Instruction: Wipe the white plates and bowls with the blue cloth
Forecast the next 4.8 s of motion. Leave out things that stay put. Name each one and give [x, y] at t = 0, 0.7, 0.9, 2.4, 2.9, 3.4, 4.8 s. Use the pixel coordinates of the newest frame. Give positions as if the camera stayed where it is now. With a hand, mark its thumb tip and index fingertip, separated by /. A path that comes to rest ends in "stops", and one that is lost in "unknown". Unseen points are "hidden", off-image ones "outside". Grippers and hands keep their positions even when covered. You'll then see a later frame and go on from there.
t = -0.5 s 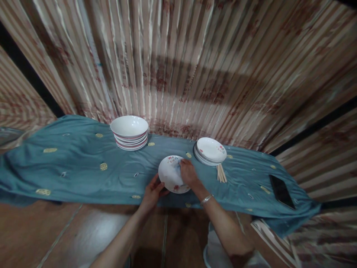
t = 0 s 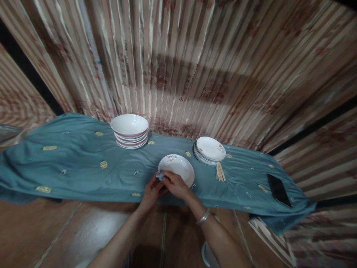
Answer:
white floral plate: [177, 170] [183, 167] [190, 162] [211, 145] stops
blue cloth: [161, 176] [206, 185] [204, 191] [217, 171] [212, 172] [207, 174] [193, 173]
left hand: [166, 180]/[163, 173] [173, 174]/[168, 168] [180, 170]/[174, 163] unknown
right hand: [164, 178]/[157, 174] [210, 177]/[205, 176] [209, 175]/[204, 169] [220, 161]/[216, 162] unknown

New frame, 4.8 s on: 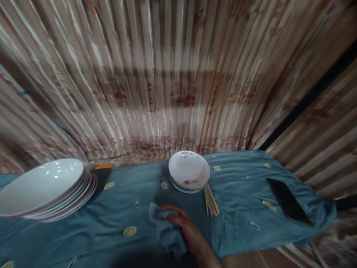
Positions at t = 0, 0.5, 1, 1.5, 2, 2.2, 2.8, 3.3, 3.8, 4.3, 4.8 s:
blue cloth: [168, 231] [142, 246] outside [86, 219] [86, 203] [78, 204] outside [119, 228] [128, 218] [119, 217] [134, 203]
white bowl with red flowers: [42, 188] [42, 188] [42, 188] [42, 188] [46, 186] [28, 185] [98, 231] [120, 229] [122, 227] [124, 229] [124, 231]
right hand: [167, 221]/[162, 210] [140, 233]/[138, 220] outside/[64, 253] [71, 196]/[81, 206] [75, 188]/[79, 194] [65, 188]/[71, 197] outside/[128, 263] [120, 229]/[118, 222] [131, 224]/[132, 219] [120, 220]/[118, 211] [140, 202]/[136, 199]

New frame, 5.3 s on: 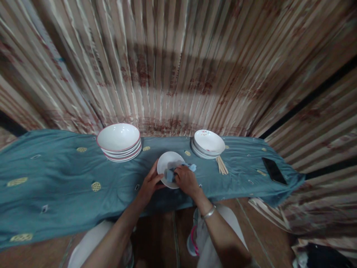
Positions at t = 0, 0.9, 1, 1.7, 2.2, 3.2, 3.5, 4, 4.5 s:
blue cloth: [174, 173] [166, 165] [168, 167] [167, 175] [161, 163] [180, 161] [186, 167] [181, 179] [160, 175]
right hand: [177, 174]/[173, 176] [167, 174]/[162, 162] [168, 174]/[163, 164] [172, 178]/[166, 174] [165, 173]/[159, 162] [183, 173]/[177, 161] [189, 178]/[181, 169] [181, 188]/[171, 185] [166, 179]/[157, 173]

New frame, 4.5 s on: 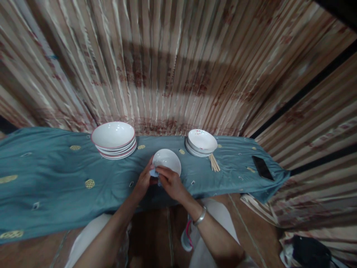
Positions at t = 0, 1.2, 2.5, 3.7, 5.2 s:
blue cloth: [155, 172] [166, 178] [175, 168] [156, 172] [169, 171]
left hand: [154, 165]/[154, 158] [158, 169]/[154, 157] [162, 171]/[158, 158] [152, 165]/[156, 161] [158, 168]/[157, 158]
right hand: [160, 176]/[151, 170] [168, 179]/[159, 177] [177, 157]/[175, 156] [157, 174]/[152, 170] [173, 174]/[167, 170]

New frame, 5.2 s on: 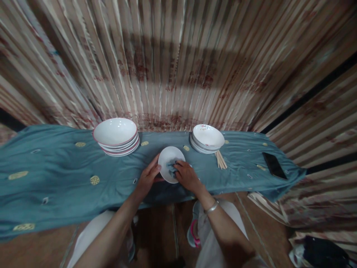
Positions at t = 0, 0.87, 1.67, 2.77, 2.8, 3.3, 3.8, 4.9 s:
blue cloth: [173, 168] [161, 154] [185, 162] [169, 158] [168, 158] [174, 171] [170, 162] [195, 144]
white bowl with red flowers: [171, 165] [175, 164] [175, 165] [178, 164] [177, 164] [177, 162] [180, 163] [183, 172]
left hand: [161, 165]/[160, 155] [163, 165]/[163, 158] [168, 168]/[163, 154] [166, 165]/[165, 155] [167, 165]/[165, 155] [170, 165]/[163, 155] [168, 165]/[167, 156] [183, 175]/[181, 176]
right hand: [176, 172]/[171, 167] [163, 161]/[161, 151] [186, 160]/[185, 161] [167, 164]/[164, 162] [167, 163]/[164, 160] [171, 169]/[169, 175] [169, 170]/[166, 162] [199, 140]/[192, 138]

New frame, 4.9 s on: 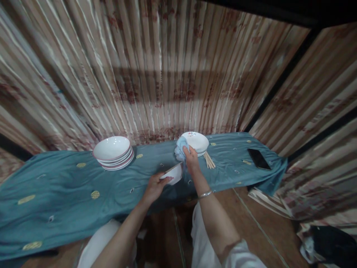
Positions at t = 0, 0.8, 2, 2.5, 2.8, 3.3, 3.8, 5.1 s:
blue cloth: [181, 150] [156, 158] [155, 155] [159, 156] [160, 160] [163, 171] [152, 176] [151, 163]
white bowl with red flowers: [173, 175] [154, 174] hidden [149, 171] [148, 174] [148, 174] [146, 170] hidden
left hand: [172, 178]/[172, 179] [150, 168]/[156, 169] unknown
right hand: [183, 146]/[178, 145] [154, 169]/[151, 158] [154, 162]/[150, 155] [160, 158]/[157, 155] [160, 163]/[159, 161] [155, 180]/[159, 168] [149, 190]/[143, 182] [141, 175]/[142, 173]

